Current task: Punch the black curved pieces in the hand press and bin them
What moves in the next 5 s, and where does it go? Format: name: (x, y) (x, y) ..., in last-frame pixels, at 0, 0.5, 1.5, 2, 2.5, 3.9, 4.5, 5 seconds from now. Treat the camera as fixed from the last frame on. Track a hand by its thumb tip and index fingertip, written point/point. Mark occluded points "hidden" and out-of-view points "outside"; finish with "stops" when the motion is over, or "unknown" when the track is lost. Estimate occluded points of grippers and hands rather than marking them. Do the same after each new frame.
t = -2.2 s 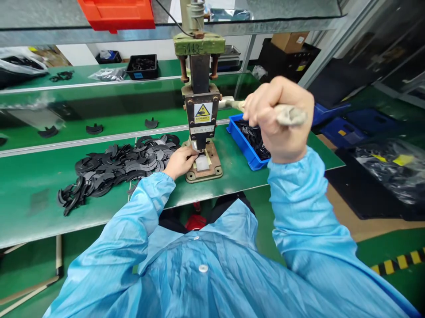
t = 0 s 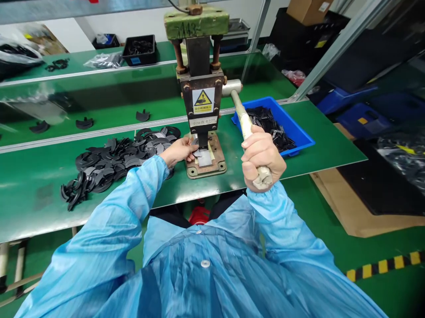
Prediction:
press lever with taped handle: (248, 129) (246, 127) (243, 128) (244, 128) (244, 127) (266, 113) (299, 40) (299, 40)
black curved piece: (195, 147) (199, 150) (200, 150) (200, 150) (200, 150) (200, 149) (189, 179) (195, 183)
black curved piece: hidden hidden (170, 170) (185, 147) (191, 147) (194, 150) (184, 177) (194, 182)
left hand: (201, 146)/(193, 146) (202, 147)/(196, 147) (168, 175)/(173, 169) (189, 149)/(184, 148) (197, 146)/(190, 148) (199, 144)/(190, 148) (187, 171)/(182, 174) (196, 175)/(185, 184)
right hand: (241, 163)/(247, 166) (240, 162)/(248, 166) (240, 161)/(248, 164) (241, 160)/(248, 165) (241, 161)/(248, 165) (261, 134)/(267, 118) (197, 180)/(195, 175) (200, 186)/(199, 185)

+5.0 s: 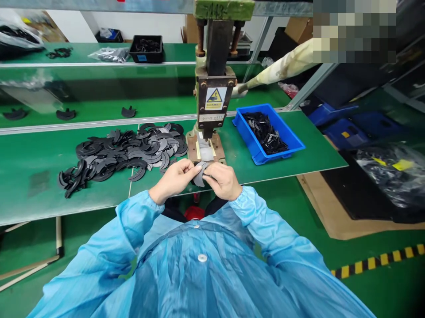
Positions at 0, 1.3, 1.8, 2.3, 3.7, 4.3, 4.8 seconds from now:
press lever with taped handle: (296, 62) (296, 62) (296, 62) (296, 62) (296, 62) (314, 55) (262, 121)
black curved piece: (203, 172) (162, 106) stops
small black strip: hidden hidden hidden hidden (205, 186) (205, 145) (205, 145)
left hand: (202, 167)/(190, 176) (180, 142)/(178, 147) (188, 176)/(187, 181) (188, 176)/(187, 180) (209, 190)/(202, 188) (201, 146)/(202, 146) (202, 147)/(204, 148)
right hand: (204, 178)/(203, 177) (239, 157)/(237, 158) (260, 138)/(264, 136) unknown

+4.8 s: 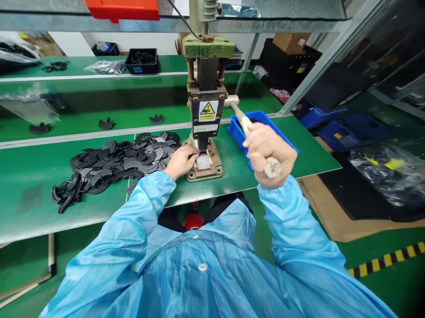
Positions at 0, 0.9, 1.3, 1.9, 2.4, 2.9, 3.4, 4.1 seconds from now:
press lever with taped handle: (251, 133) (241, 135) (243, 136) (246, 135) (247, 136) (245, 135) stops
black curved piece: hidden (171, 181) (183, 198) (176, 160) (194, 149) (195, 153) (197, 152) (200, 154)
left hand: (197, 155)/(199, 155) (177, 195)/(176, 182) (178, 207)/(189, 203) (184, 162)/(179, 165) (200, 150)/(193, 150) (201, 152)/(195, 150) (201, 152)/(196, 150) (153, 156)/(150, 153)
right hand: (248, 154)/(256, 162) (241, 166)/(246, 169) stops

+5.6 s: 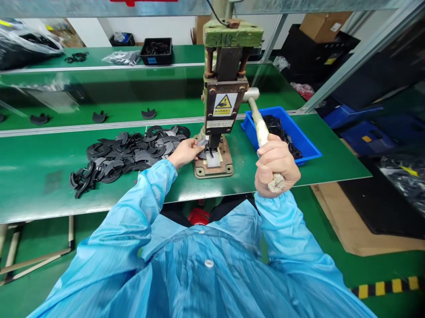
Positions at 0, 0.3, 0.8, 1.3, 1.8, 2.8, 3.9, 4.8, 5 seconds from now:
press lever with taped handle: (263, 134) (263, 133) (262, 133) (295, 120) (334, 60) stops
black curved piece: (212, 152) (212, 152) (212, 152) (210, 150) (202, 175) (207, 184) (205, 175) (181, 108) (181, 108)
black curved piece: (202, 147) (202, 148) (203, 146) (202, 150) (192, 175) (198, 182) (197, 174) hidden hidden
left hand: (207, 148)/(201, 149) (208, 148)/(197, 148) (209, 149)/(199, 148) (209, 148)/(200, 150) (197, 172)/(189, 175) (204, 177)/(197, 180) (203, 168)/(196, 174) unknown
right hand: (259, 167)/(263, 172) (259, 167)/(263, 173) (262, 167)/(264, 172) (290, 139)/(298, 121) (205, 179)/(207, 166) (209, 182)/(209, 179) (220, 181)/(217, 173) (241, 168)/(237, 167) (241, 170)/(237, 169)

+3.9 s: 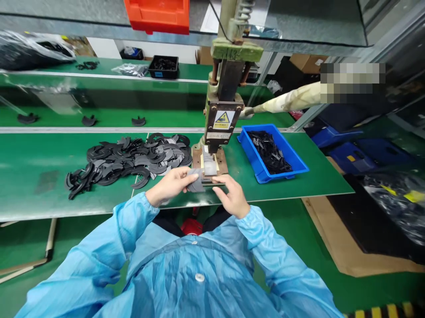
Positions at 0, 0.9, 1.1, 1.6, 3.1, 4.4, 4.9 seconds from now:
press lever with taped handle: (305, 95) (305, 95) (305, 95) (305, 95) (305, 95) (258, 149) (253, 147)
black curved piece: (203, 181) (162, 119) stops
small black strip: hidden hidden hidden hidden (209, 200) (209, 160) hidden
right hand: (215, 188)/(213, 180) (236, 177)/(232, 177) (235, 179)/(232, 179) (265, 159)/(269, 156) (214, 202)/(214, 186) (251, 180)/(253, 183) (251, 178)/(254, 181)

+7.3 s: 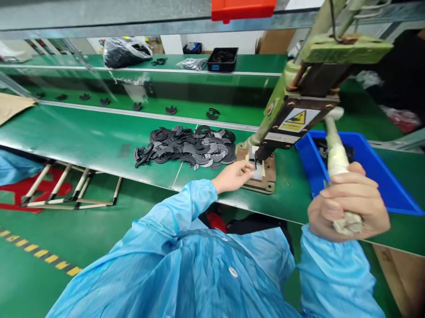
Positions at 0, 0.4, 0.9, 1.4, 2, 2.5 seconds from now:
press lever with taped handle: (338, 161) (339, 164) (336, 162) (345, 166) stops
black curved piece: hidden (144, 153) (141, 149) (207, 152) (247, 158) (248, 159)
left hand: (251, 173)/(252, 170) (151, 155)/(147, 152) (144, 146)/(140, 146) (210, 154)/(205, 153) (254, 160)/(245, 160) (255, 162)/(245, 159)

